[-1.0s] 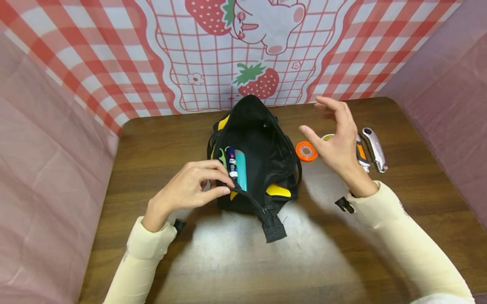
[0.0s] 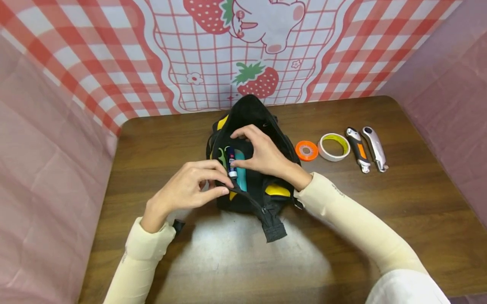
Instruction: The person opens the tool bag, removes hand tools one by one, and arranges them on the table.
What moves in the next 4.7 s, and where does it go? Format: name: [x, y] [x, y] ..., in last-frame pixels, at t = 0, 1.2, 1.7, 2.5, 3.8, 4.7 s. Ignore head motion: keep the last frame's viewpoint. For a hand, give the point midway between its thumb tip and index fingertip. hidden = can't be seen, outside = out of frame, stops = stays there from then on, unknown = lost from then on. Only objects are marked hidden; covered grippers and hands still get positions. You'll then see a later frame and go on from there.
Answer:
blue and white glue stick: [231, 161] [231, 161] [231, 163] [237, 158] [265, 150] [329, 137]
right hand: [237, 151] [234, 159] [234, 160] [240, 155] [271, 149] [336, 137]

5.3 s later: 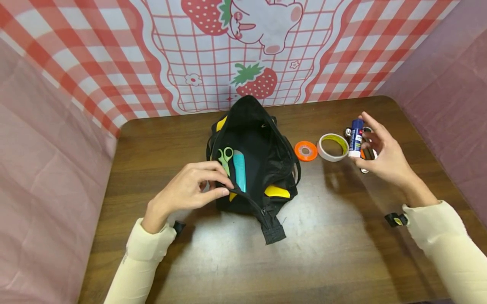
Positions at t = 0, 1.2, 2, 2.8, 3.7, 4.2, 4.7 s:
blue and white glue stick: [355, 139] [391, 144] [384, 145] stops
right hand: [362, 138] [394, 143] [387, 144] [392, 141] [383, 113] [339, 107] [299, 110]

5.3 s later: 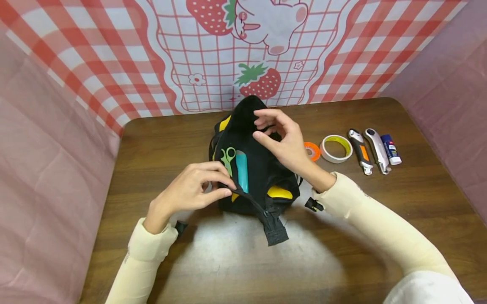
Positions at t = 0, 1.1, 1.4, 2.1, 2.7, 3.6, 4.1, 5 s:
teal utility knife: [242, 171] [242, 171] [242, 171] [243, 173] [250, 170] [249, 170] [252, 163] [293, 141]
right hand: [261, 124] [240, 147] [241, 151] [239, 155] [244, 154] [243, 146] [250, 135] [296, 110]

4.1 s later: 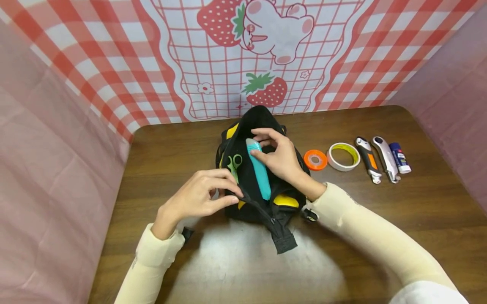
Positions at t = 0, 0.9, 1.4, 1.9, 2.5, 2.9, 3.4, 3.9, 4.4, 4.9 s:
teal utility knife: [259, 170] [302, 148] [337, 145] [377, 148] [416, 157] [418, 160] [414, 160] stops
right hand: [257, 142] [303, 117] [341, 115] [387, 120] [423, 131] [423, 134] [415, 138] [409, 139] [410, 139] [413, 131]

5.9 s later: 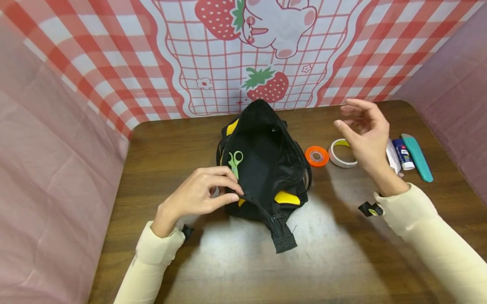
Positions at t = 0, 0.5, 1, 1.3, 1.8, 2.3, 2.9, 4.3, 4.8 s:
small green scissors: [234, 163] [234, 163] [234, 163] [234, 163] [234, 163] [234, 163] [234, 164] [251, 169] [251, 167]
right hand: [345, 111] [297, 116] [260, 127] [249, 144] [246, 152] [244, 155] [244, 161] [248, 162] [249, 157]

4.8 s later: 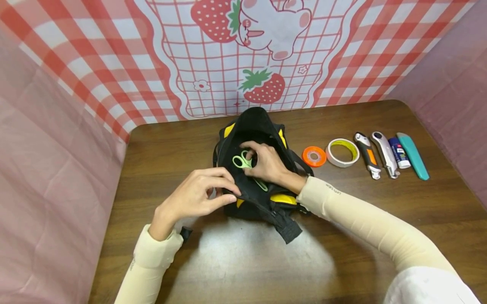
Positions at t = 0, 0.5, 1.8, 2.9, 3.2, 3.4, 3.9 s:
small green scissors: [249, 168] [250, 159] [318, 126] [417, 128] [426, 136] [427, 141] hidden
right hand: [247, 158] [250, 149] [327, 115] [422, 120] [430, 129] [431, 134] unknown

